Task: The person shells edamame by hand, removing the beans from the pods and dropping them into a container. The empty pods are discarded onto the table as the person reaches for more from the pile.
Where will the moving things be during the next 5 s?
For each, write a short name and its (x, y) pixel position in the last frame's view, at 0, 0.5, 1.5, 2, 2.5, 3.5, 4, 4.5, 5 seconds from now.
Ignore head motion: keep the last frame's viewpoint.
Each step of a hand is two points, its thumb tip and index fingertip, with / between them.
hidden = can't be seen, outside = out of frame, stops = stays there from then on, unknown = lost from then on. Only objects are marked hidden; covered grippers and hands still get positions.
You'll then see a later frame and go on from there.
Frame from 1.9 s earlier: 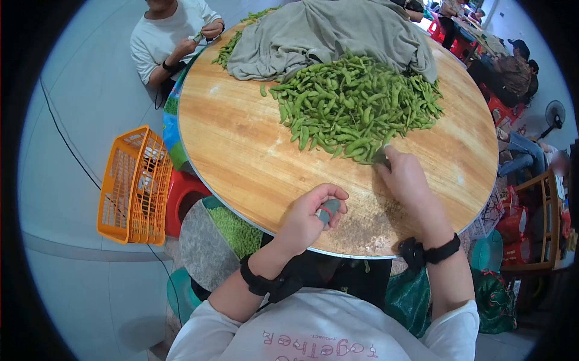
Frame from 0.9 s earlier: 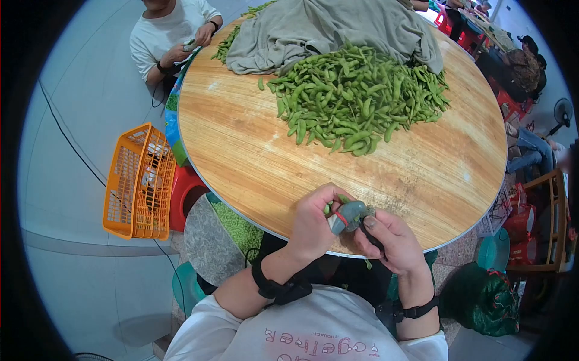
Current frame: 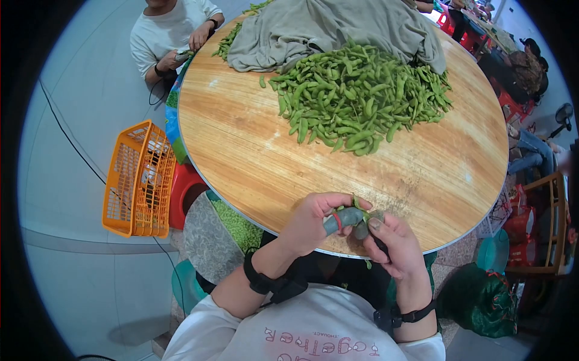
green edamame pod: hidden hidden hidden hidden (382, 182) (358, 226) (361, 205) (364, 212) (367, 207)
handful of shelled beans: hidden hidden (325, 214) (332, 218) (338, 221) (342, 214) (343, 211) hidden hidden
left hand: (356, 224)/(365, 208) (340, 228)/(355, 211) (347, 211)/(354, 194) (357, 234)/(362, 228) (356, 226)/(366, 215) (362, 226)/(361, 222) (364, 219)/(368, 193) (346, 226)/(373, 195) (356, 218)/(362, 207)
right hand: (374, 220)/(369, 237) (372, 201)/(375, 218) (362, 196)/(359, 205) (390, 129)/(405, 127) (394, 196)/(403, 194) (366, 229)/(361, 241) (371, 210)/(372, 207) (365, 220)/(374, 218) (372, 216)/(373, 215)

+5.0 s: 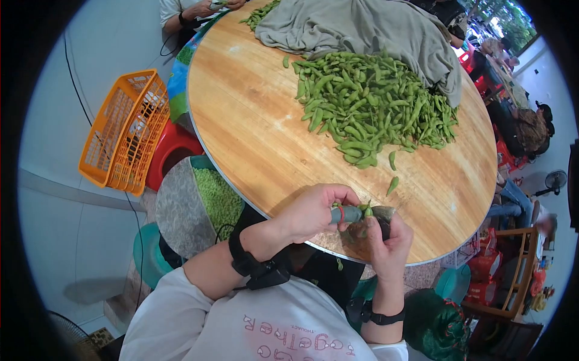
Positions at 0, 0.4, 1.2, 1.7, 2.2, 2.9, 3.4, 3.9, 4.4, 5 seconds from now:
green edamame pod: (366, 209) (359, 202) (359, 198) (366, 210) (375, 218) hidden hidden hidden hidden hidden
green edamame pod: (393, 185) (393, 185) (393, 185) (393, 185) (393, 185) (378, 195) (358, 214) hidden hidden hidden
green edamame pod: (392, 160) (392, 160) (392, 160) (392, 160) (392, 160) (392, 160) (392, 160) (392, 160) (391, 159) (355, 217)
handful of shelled beans: hidden hidden hidden hidden (347, 215) (338, 207) (334, 207) (337, 207) (333, 204) (329, 201)
left hand: (354, 217)/(362, 208) (346, 204)/(354, 197) (344, 193)/(354, 190) (356, 214)/(366, 204) (361, 235)/(366, 223) (345, 224)/(364, 210) (355, 214)/(361, 210) (357, 219)/(360, 212) (352, 218)/(368, 210) (350, 208)/(356, 201)
right hand: (369, 219)/(370, 218) (386, 217)/(382, 220) (347, 216)/(354, 220) (368, 212)/(373, 213) (386, 215)/(386, 218) (387, 201)/(386, 197) (369, 228)/(362, 240) (367, 218)/(359, 223) (392, 159)/(403, 161) (369, 217)/(359, 233)

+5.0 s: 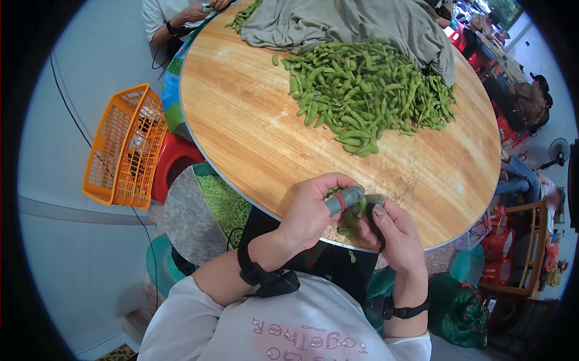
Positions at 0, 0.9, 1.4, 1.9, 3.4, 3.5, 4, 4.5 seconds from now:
green edamame pod: (361, 207) (370, 196) hidden hidden hidden hidden hidden hidden
green edamame pod: hidden hidden hidden (382, 212) (363, 190) (366, 188) (377, 187) hidden
handful of shelled beans: (332, 192) (342, 193) (336, 182) hidden (344, 194) (342, 193) (333, 186) (323, 179)
left hand: (354, 198)/(359, 190) (362, 197)/(365, 192) (354, 188)/(356, 181) (366, 204)/(374, 197) (365, 206)/(365, 196) (366, 207)/(370, 186) (363, 207)/(385, 190) (326, 164)/(333, 159)
right hand: (374, 205)/(366, 222) (377, 202)/(371, 207) (378, 193)/(379, 187) (403, 157)/(411, 154) (373, 203)/(367, 214) (378, 203)/(370, 213) (388, 184)/(384, 192) (363, 221)/(374, 218)

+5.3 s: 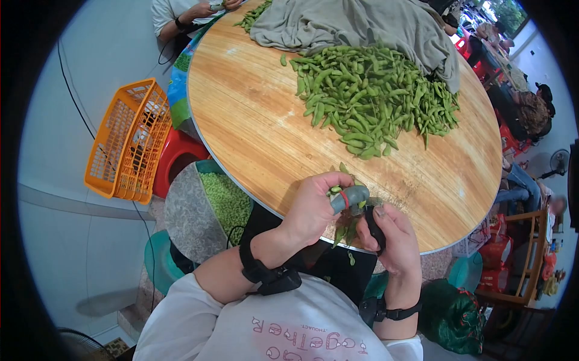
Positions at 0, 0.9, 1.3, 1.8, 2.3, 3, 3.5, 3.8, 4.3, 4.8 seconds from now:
green edamame pod: (345, 171) (376, 180) (360, 211) (367, 203) (363, 220) (360, 196) hidden hidden hidden hidden
handful of shelled beans: (336, 190) (337, 204) (337, 210) hidden hidden hidden hidden (341, 182) hidden hidden
left hand: (357, 196)/(360, 188) (359, 200)/(368, 192) (356, 196)/(371, 198) (358, 203)/(367, 191) (360, 212)/(367, 212) (356, 196)/(361, 177) (362, 183)/(377, 161) (353, 193)/(362, 187) (360, 241)/(364, 230) (217, 195)/(220, 190)
right hand: (375, 208)/(370, 224) (408, 187)/(398, 184) (375, 207)/(371, 202) (377, 211)/(370, 224) (371, 219)/(366, 232) (373, 197)/(372, 202) (381, 172)/(380, 178) (397, 209)/(390, 207) (393, 247)/(387, 244) (341, 256)/(344, 248)

